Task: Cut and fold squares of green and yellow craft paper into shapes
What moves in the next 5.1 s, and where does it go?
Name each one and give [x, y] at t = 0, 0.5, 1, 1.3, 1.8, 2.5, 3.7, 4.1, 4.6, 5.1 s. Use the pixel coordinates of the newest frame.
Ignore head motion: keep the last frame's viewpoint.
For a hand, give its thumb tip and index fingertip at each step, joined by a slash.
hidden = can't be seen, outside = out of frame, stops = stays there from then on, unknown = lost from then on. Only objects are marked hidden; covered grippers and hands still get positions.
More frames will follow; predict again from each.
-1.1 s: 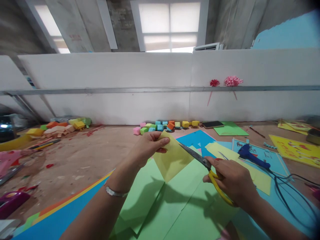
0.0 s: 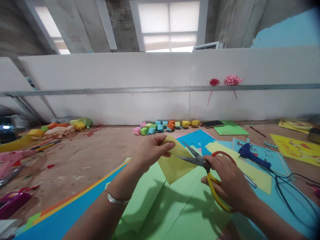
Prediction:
small yellow paper square: [175, 162] [174, 163] [175, 164] [176, 163] [176, 164] [176, 164] [179, 165] [179, 166] [178, 168] [182, 174]
scissors with yellow and red handles: [207, 165] [207, 167] [207, 167] [207, 168] [207, 169] [207, 170] [206, 171] [206, 172] [207, 171] [206, 170]
left hand: [178, 145]/[174, 147] [178, 145]/[174, 149] [179, 145]/[174, 148] [180, 145]/[175, 147] [179, 144]/[175, 147] [180, 145]/[175, 146] [183, 148]/[178, 152] [184, 148]/[179, 151] [183, 149]/[178, 152] [188, 157]/[183, 158]
right hand: [203, 173]/[204, 158] [203, 174]/[205, 161] [202, 174]/[205, 162] [202, 174]/[205, 163] [203, 176]/[205, 164] [204, 176]/[205, 165] [209, 173]/[200, 167] [210, 175]/[203, 173] [209, 174]/[200, 165] [208, 179]/[198, 163]

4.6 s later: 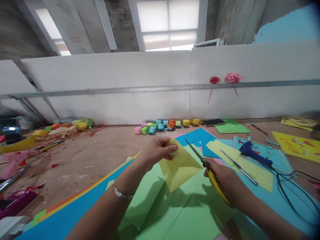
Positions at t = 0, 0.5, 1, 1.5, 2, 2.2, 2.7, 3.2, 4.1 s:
small yellow paper square: [178, 166] [182, 172] [184, 176] stops
scissors with yellow and red handles: [208, 169] [206, 168] [204, 171] [204, 171] [204, 172] [204, 172] [205, 173] [204, 175] [207, 173]
left hand: [183, 147]/[178, 150] [188, 155]/[184, 157] [188, 159]/[187, 161] [187, 160]/[188, 160] [187, 160]/[187, 160] [187, 160]/[187, 160] [190, 159]/[187, 160] [189, 161]/[186, 161] [190, 159]/[185, 162]
right hand: [209, 172]/[200, 163] [209, 177]/[199, 162] [208, 181]/[199, 167] [208, 181]/[200, 169] [209, 181]/[201, 170] [209, 181]/[200, 170] [207, 179]/[198, 169] [204, 177]/[198, 172] [204, 172]/[204, 171]

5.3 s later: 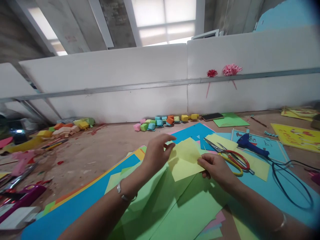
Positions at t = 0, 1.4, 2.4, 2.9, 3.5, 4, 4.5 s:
small yellow paper square: [186, 159] [183, 161] [180, 187] [172, 181] [158, 171] [154, 161] [158, 162]
scissors with yellow and red handles: [227, 156] [227, 156] [227, 156] [228, 147] [228, 135] [200, 157] [197, 162]
left hand: [173, 144]/[176, 141] [174, 163]/[163, 144] [176, 164]/[175, 173] [169, 160]/[169, 166] [153, 154]/[156, 158] [150, 148]/[148, 155] [152, 150]/[151, 156]
right hand: [196, 159]/[201, 167] [195, 167]/[194, 145] [193, 168]/[199, 176] unknown

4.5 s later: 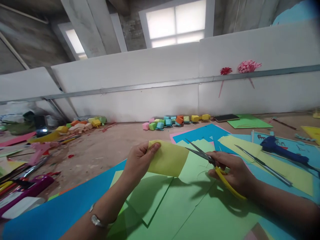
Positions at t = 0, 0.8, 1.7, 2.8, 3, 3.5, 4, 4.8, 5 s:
left hand: [162, 144]/[160, 152] [162, 145]/[162, 153] [162, 146]/[162, 155] [163, 146]/[163, 155] [161, 146]/[163, 151] [163, 148]/[165, 154] [163, 149]/[168, 153] stops

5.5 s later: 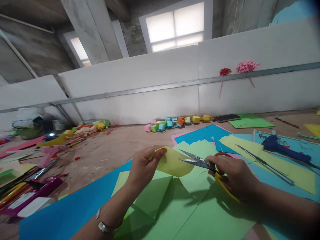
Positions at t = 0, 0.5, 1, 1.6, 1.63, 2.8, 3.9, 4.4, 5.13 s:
right hand: [213, 170]/[206, 163] [208, 172]/[201, 159] [210, 173]/[204, 164] [210, 172]/[204, 164] [210, 172]/[204, 164] [210, 171]/[207, 168] [213, 169]/[208, 167] [211, 168]/[209, 167] [213, 175]/[198, 161]

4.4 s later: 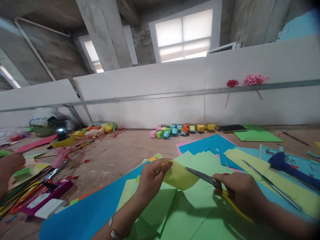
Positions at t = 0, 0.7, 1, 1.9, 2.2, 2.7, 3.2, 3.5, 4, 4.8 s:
small yellow paper square: [181, 175] [177, 180] [176, 175] [176, 177] [176, 176] [182, 183] [184, 185] [183, 183] [187, 187] [188, 191]
scissors with yellow and red handles: [218, 185] [215, 185] [213, 187] [221, 186] [227, 183] [223, 188] [222, 187] [225, 188] [222, 190] [220, 190]
left hand: [170, 162]/[173, 167] [170, 163]/[174, 166] [167, 162]/[170, 163] [166, 161]/[170, 162] [164, 160]/[168, 160] [173, 166]/[177, 170] [172, 168]/[177, 171] [171, 168]/[175, 169] [175, 171]/[180, 174] [177, 170]/[181, 178]
right hand: [216, 185]/[214, 183] [218, 192]/[204, 176] [212, 201]/[202, 179] [220, 200]/[211, 184] [223, 194]/[218, 185] [221, 202]/[219, 195] [222, 203]/[215, 188] [226, 204]/[218, 192] [222, 207]/[215, 193] [217, 206]/[212, 191]

